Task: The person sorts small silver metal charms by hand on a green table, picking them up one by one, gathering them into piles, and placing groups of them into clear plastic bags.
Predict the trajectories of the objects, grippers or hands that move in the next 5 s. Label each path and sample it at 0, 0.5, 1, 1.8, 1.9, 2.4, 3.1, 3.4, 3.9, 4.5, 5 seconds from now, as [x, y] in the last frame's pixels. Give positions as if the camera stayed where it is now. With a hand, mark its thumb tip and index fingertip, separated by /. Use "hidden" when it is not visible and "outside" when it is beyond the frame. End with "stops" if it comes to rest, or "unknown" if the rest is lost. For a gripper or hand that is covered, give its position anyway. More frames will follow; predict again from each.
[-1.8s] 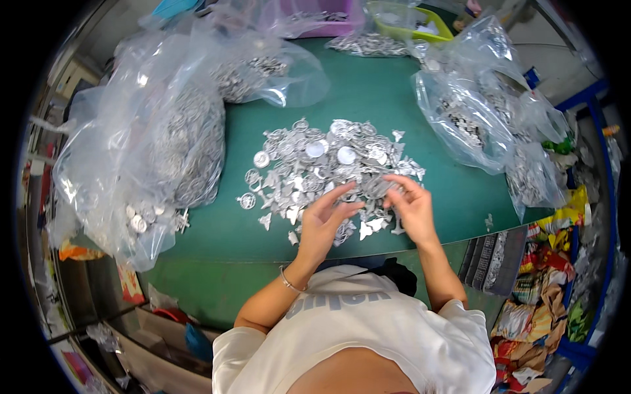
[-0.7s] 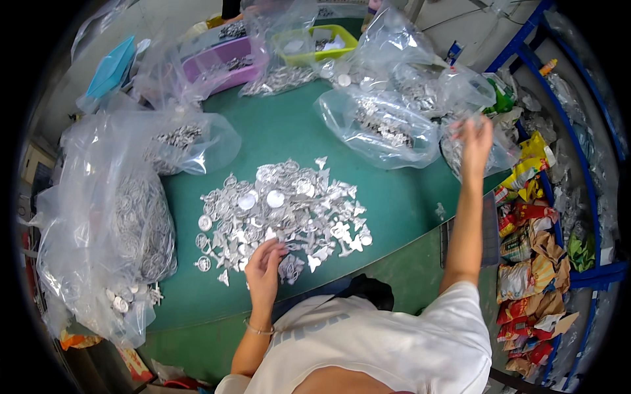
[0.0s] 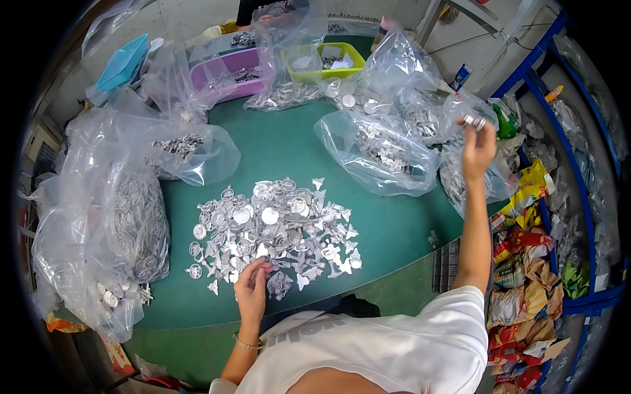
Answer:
second bunch of silver charms: hidden hidden [315, 219] [322, 239] [322, 239] [330, 207] [334, 204] [340, 212] [325, 237] [415, 186] [486, 113]
left hand: [262, 270]/[264, 261] [264, 274]/[264, 261] [299, 225]/[301, 213] [284, 208]/[286, 203] [277, 208]/[280, 203] [277, 227]/[285, 214] [301, 235]/[308, 230] [298, 229]/[304, 227] [305, 238]/[311, 228] [288, 263]/[290, 249] [246, 294]/[250, 288]
right hand: [466, 124]/[469, 121] [395, 158]/[394, 147] [321, 224]/[325, 221] [324, 250]/[320, 233] [324, 250]/[320, 232] [323, 214]/[327, 204] [329, 206]/[334, 212] [336, 204]/[335, 214] [317, 221]/[310, 228] [411, 176]/[403, 172] [495, 104]/[490, 106]

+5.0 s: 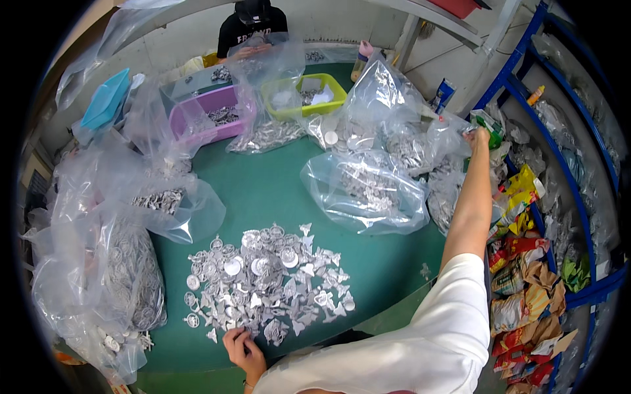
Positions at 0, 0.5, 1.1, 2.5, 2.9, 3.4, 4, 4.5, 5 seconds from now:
second bunch of silver charms: [469, 131] [437, 177] hidden hidden hidden hidden hidden hidden hidden
left hand: [244, 339]/[247, 335] [245, 341]/[249, 337] [249, 336]/[253, 330] [267, 285]/[269, 283] [159, 216]/[162, 202] [260, 287]/[249, 270] [242, 293]/[237, 281] [260, 267]/[254, 254] [253, 249]/[250, 240]
right hand: [478, 120]/[473, 123] [445, 176]/[424, 162] [362, 231]/[355, 217] [284, 288]/[280, 278] [295, 272]/[291, 261] [282, 277]/[274, 269] [309, 276]/[298, 268] [281, 252]/[277, 246] [314, 223]/[309, 225]

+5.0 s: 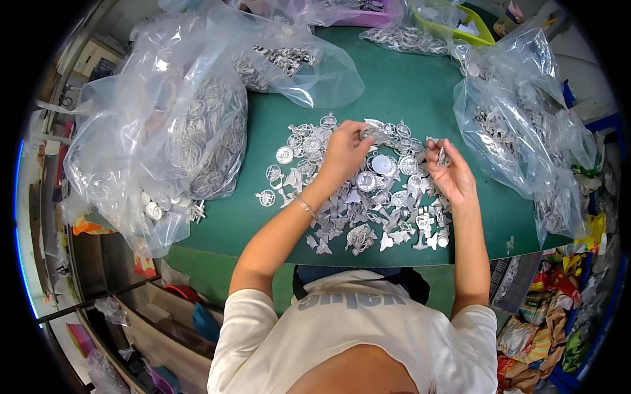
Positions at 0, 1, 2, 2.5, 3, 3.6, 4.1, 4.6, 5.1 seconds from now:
bunch of silver ring charms: [369, 134] hidden [349, 133] [328, 121] [310, 111] [294, 176] [297, 148] [297, 139] [288, 165]
bunch of silver ring charms: [441, 156] [428, 153] [403, 153] [436, 145] [346, 126] [352, 129] [360, 118] [405, 137] [393, 142]
left hand: [372, 140]/[370, 130] [365, 176]/[357, 170] [352, 129]/[354, 124] [323, 128]/[318, 118] [321, 112]/[319, 114] [296, 155]/[296, 151] [304, 154]/[295, 141] [304, 150]/[292, 135] [278, 143]/[300, 138]
right hand: [446, 141]/[440, 141] [418, 148]/[414, 144] [402, 160]/[402, 145] [434, 127]/[433, 133] [357, 134]/[345, 128] [345, 138]/[351, 121] [364, 114]/[367, 114] [386, 145]/[385, 137] [375, 146]/[384, 147]

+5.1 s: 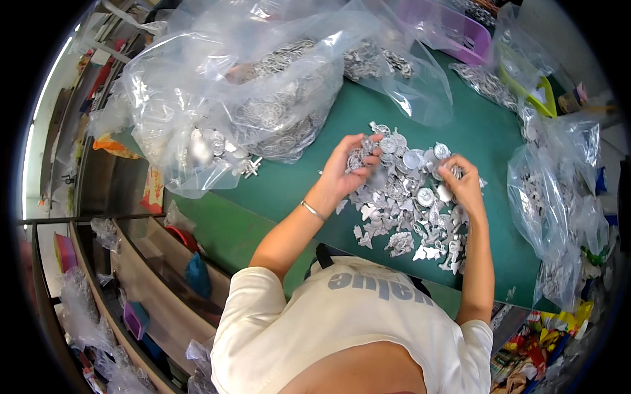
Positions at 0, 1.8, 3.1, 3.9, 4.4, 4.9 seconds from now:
bunch of silver ring charms: [359, 156] [269, 70] hidden hidden hidden hidden
handful of silver openwork charms: hidden hidden hidden [448, 183] [454, 152] [476, 169]
left hand: [360, 134]/[379, 137] [246, 71]/[266, 59] [377, 173]/[379, 167] [389, 186]/[390, 179] [393, 145]/[398, 129] [384, 126]/[388, 125]
right hand: [439, 169]/[445, 172] [392, 236]/[389, 219] [427, 206]/[436, 189] [457, 184]/[454, 189] [443, 156]/[452, 144] [477, 155]/[471, 156]

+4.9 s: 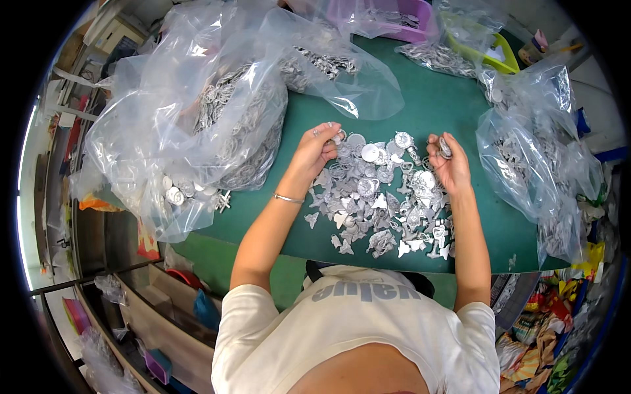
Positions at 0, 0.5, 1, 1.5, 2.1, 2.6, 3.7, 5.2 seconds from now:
handful of silver openwork charms: [445, 148] [429, 162] [411, 179] [421, 170] [431, 162] [471, 190] [459, 177] [475, 206]
handful of silver openwork charms: [333, 136] [319, 156] [350, 165] hidden hidden hidden [396, 158] hidden
left hand: [339, 130]/[344, 127] [337, 151]/[346, 155] [371, 164]/[374, 167] [380, 165]/[383, 160] [408, 158]/[419, 147] [435, 172]/[431, 160] [410, 158]/[412, 155] [397, 170]/[409, 165]
right hand: [442, 134]/[436, 137] [360, 152]/[366, 143] [403, 161]/[394, 157] [527, 168]/[530, 167] [431, 166]/[433, 155] [473, 178]/[467, 171] [458, 171]/[457, 169] [487, 192]/[478, 184]

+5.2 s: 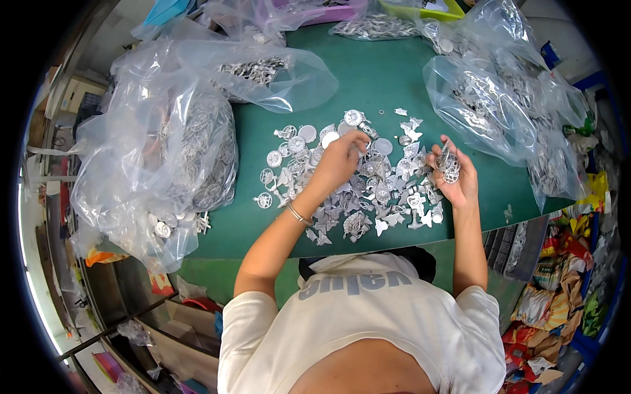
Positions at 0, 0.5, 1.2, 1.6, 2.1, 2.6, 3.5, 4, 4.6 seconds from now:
handful of silver openwork charms: [448, 164] [422, 161] [390, 159] [337, 170] [376, 192] hidden hidden hidden hidden
handful of silver openwork charms: hidden [365, 155] [303, 172] [285, 205] [288, 218] [289, 222] [273, 208] [265, 201] hidden
left hand: [355, 150]/[366, 141] [366, 161]/[368, 152] [296, 151]/[308, 148] [275, 183]/[288, 185] [276, 198]/[281, 210] [279, 196]/[288, 204] [280, 177]/[266, 170] [261, 182]/[265, 173] [278, 204]/[265, 195]
right hand: [456, 147]/[444, 140] [406, 164]/[403, 157] [378, 159]/[370, 153] [336, 174]/[338, 162] [373, 193]/[370, 187] [351, 178]/[357, 173] [310, 161]/[317, 149] [315, 161]/[305, 148] [313, 145]/[302, 138]

